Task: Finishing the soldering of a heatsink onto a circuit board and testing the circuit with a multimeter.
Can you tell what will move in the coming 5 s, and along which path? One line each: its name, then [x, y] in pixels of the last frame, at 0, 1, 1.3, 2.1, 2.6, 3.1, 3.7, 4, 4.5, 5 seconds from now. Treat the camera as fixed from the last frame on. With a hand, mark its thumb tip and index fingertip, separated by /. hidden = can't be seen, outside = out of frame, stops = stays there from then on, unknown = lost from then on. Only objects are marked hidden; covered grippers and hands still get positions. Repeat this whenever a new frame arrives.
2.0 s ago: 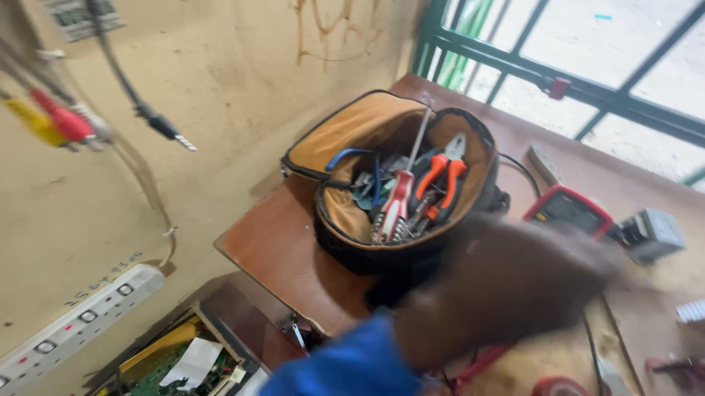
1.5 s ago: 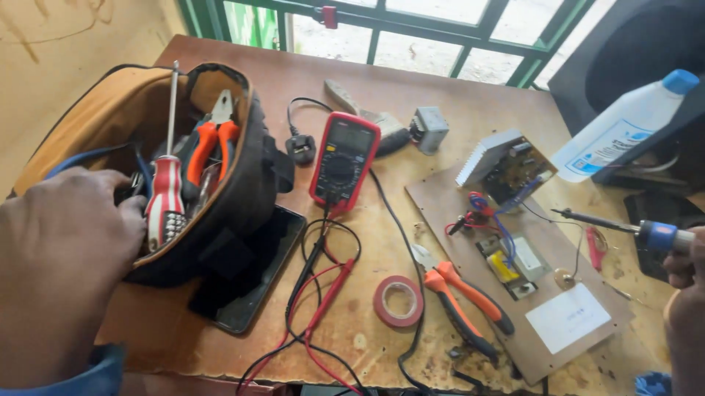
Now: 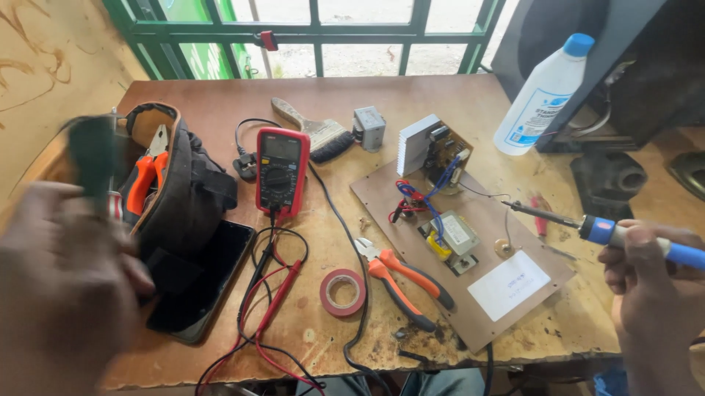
blue and grey soldering iron: [598, 230] outside outside [703, 343] [701, 354] [700, 357] outside outside outside outside
green-handled metal scraper: [93, 181] [592, 270] [600, 268] [602, 262] [586, 257] [607, 270] [602, 257] [611, 267] stops
left hand: [84, 209]/[112, 225] [603, 280]/[582, 282] [607, 276]/[581, 285] [604, 263]/[573, 280] [586, 258]/[563, 273] [601, 273]/[583, 280] [601, 265]/[585, 267] [609, 271]/[587, 277] [604, 267]/[584, 277] [605, 272]/[591, 279]
right hand: [636, 227]/[627, 227] outside outside outside outside outside outside outside outside outside

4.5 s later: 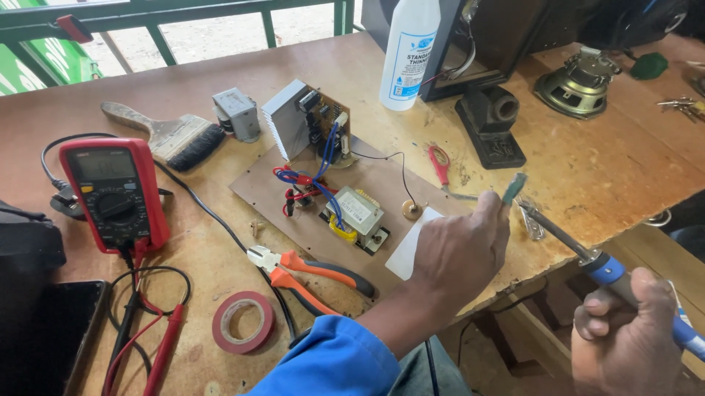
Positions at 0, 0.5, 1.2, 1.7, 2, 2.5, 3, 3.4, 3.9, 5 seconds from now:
blue and grey soldering iron: [606, 270] [604, 270] [591, 270] [583, 275] [584, 277] [594, 278] [589, 279] [585, 279] [588, 278] [591, 275]
green-handled metal scraper: [507, 201] [510, 204] [506, 202] [503, 210] [500, 208] [483, 201] [508, 207] stops
left hand: [506, 211]/[492, 226] [508, 217]/[498, 226] [503, 209]/[483, 229] [500, 217]/[483, 237] [498, 215]/[480, 238] [479, 209]/[470, 237] [504, 215]/[483, 236] [501, 214]/[479, 238] [502, 216]/[482, 238] [505, 221]/[485, 240]
right hand: [637, 277]/[633, 293] [638, 270]/[623, 291] [636, 284]/[611, 282] [615, 294]/[606, 273] [613, 299]/[609, 280] [621, 307]/[622, 279] [615, 307]/[625, 289] [609, 307]/[621, 287] [613, 305]/[620, 283] [618, 300]/[621, 282]

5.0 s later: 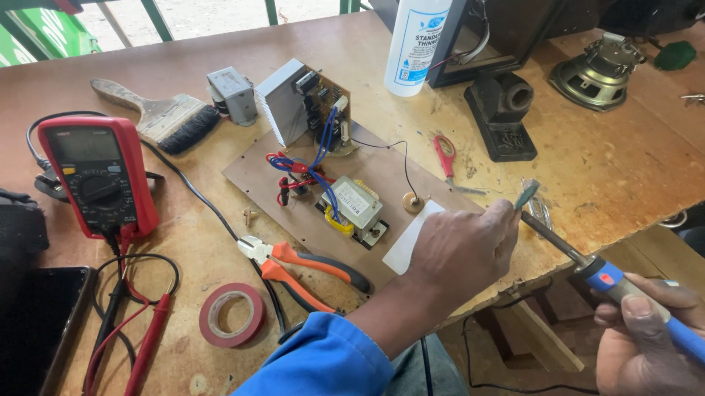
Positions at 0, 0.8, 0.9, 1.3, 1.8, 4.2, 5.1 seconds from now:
blue and grey soldering iron: [604, 276] [656, 254] [644, 259] [605, 264] [622, 266] [548, 217] [471, 215]
green-handled metal scraper: [520, 204] [516, 198] [516, 195] [517, 198] [502, 188] [591, 228] [606, 258]
left hand: [516, 217]/[493, 236] [514, 210]/[493, 232] [515, 207]/[495, 227] [515, 209]/[491, 229] [501, 201]/[485, 219] [563, 241]/[567, 227] [469, 217]/[469, 253]
right hand: [632, 304]/[636, 285] [694, 276]/[675, 258] [677, 279]/[663, 264] [635, 286]/[632, 276] [654, 289]/[650, 274] [600, 231]/[553, 228] [601, 261]/[579, 240]

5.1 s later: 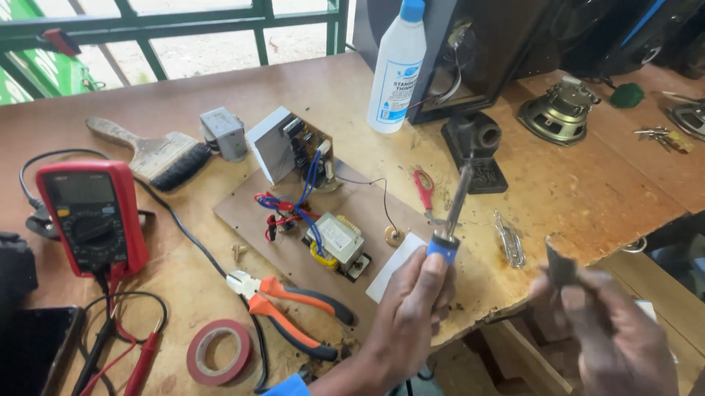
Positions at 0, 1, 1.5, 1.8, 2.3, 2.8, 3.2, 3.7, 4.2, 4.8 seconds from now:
blue and grey soldering iron: [443, 250] [442, 260] [455, 261] [457, 263] [453, 260] [450, 257] [453, 256] [454, 258] [453, 260] [455, 264]
green-handled metal scraper: [568, 286] [514, 193] [557, 195] [530, 191] [524, 183] [515, 181] [518, 185] [518, 182] [515, 188] [550, 174]
left hand: [441, 253]/[443, 285] [438, 263]/[446, 296] [444, 263]/[441, 296] [444, 261]/[442, 298] [437, 255]/[444, 298] [448, 260]/[438, 291] [459, 268]/[442, 296] [463, 271]/[442, 289] [462, 278]/[427, 291] [465, 284]/[430, 291]
right hand: [563, 289]/[545, 269] [507, 197]/[505, 189] [551, 202]/[568, 195] [527, 193]/[582, 180] [524, 179]/[577, 179] [523, 175]/[576, 179] [525, 177]/[578, 184] [523, 177]/[576, 187] [520, 182]/[573, 195] [553, 164]/[599, 179]

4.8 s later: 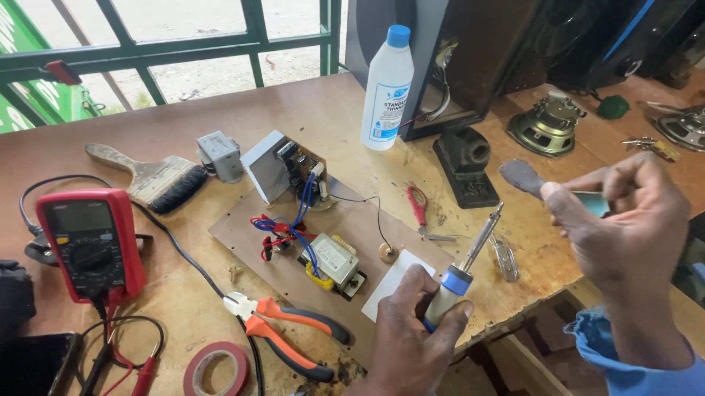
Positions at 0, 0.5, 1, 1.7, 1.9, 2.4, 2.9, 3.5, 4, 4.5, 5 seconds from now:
blue and grey soldering iron: [456, 282] [461, 281] [454, 276] [457, 277] [456, 277] [447, 266] [449, 275] [447, 276] [441, 272] [452, 281] [450, 279]
green-handled metal scraper: [546, 192] [525, 211] [516, 207] [534, 202] [518, 208] [551, 215] [557, 199] [508, 197] [550, 205] [540, 202] [515, 203]
left hand: [467, 302]/[432, 310] [463, 294]/[440, 310] [464, 296]/[439, 307] [465, 300]/[438, 299] [465, 299]/[437, 300] [450, 288]/[437, 292] [438, 283]/[442, 298] [430, 280]/[449, 294] [426, 280]/[440, 308] [455, 295]/[445, 297] [436, 281]/[446, 310]
right hand: [549, 183]/[594, 197] [533, 203]/[587, 215] [521, 202]/[572, 219] [540, 197]/[591, 211] [525, 204]/[571, 218] [558, 217]/[580, 233] [552, 207]/[564, 194] [511, 201]/[514, 194] [554, 212]/[558, 206] [538, 213]/[548, 200] [516, 207]/[521, 198]

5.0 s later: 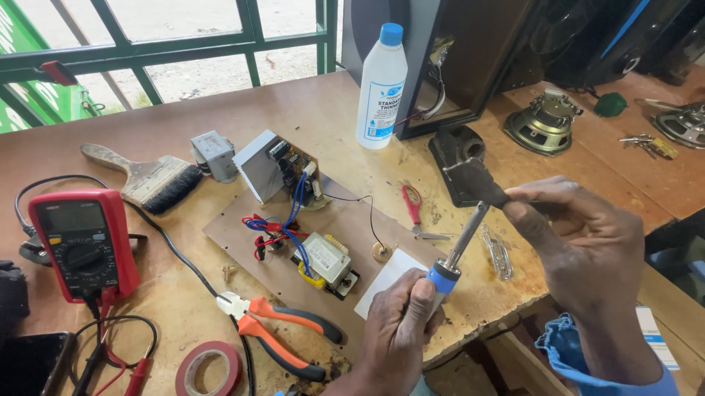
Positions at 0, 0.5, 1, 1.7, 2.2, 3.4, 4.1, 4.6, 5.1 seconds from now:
blue and grey soldering iron: [443, 277] [435, 280] [435, 273] [437, 277] [438, 279] [439, 279] [454, 289] [447, 284] [453, 287]
green-handled metal scraper: [507, 201] [540, 205] [490, 199] [517, 188] [499, 201] [503, 199] [528, 185] [509, 203] [536, 190]
left hand: [428, 279]/[439, 309] [415, 275]/[439, 312] [415, 267]/[435, 310] [414, 269]/[439, 315] [419, 271]/[439, 305] [422, 273]/[440, 315] [464, 308]/[423, 319] stops
right hand: [508, 205]/[513, 196] [539, 206]/[546, 197] [490, 206]/[501, 197] [518, 189]/[533, 181] [499, 205]/[512, 195] [504, 205]/[516, 195] [531, 188]/[537, 180] [513, 207]/[519, 201] [540, 186]/[548, 181]

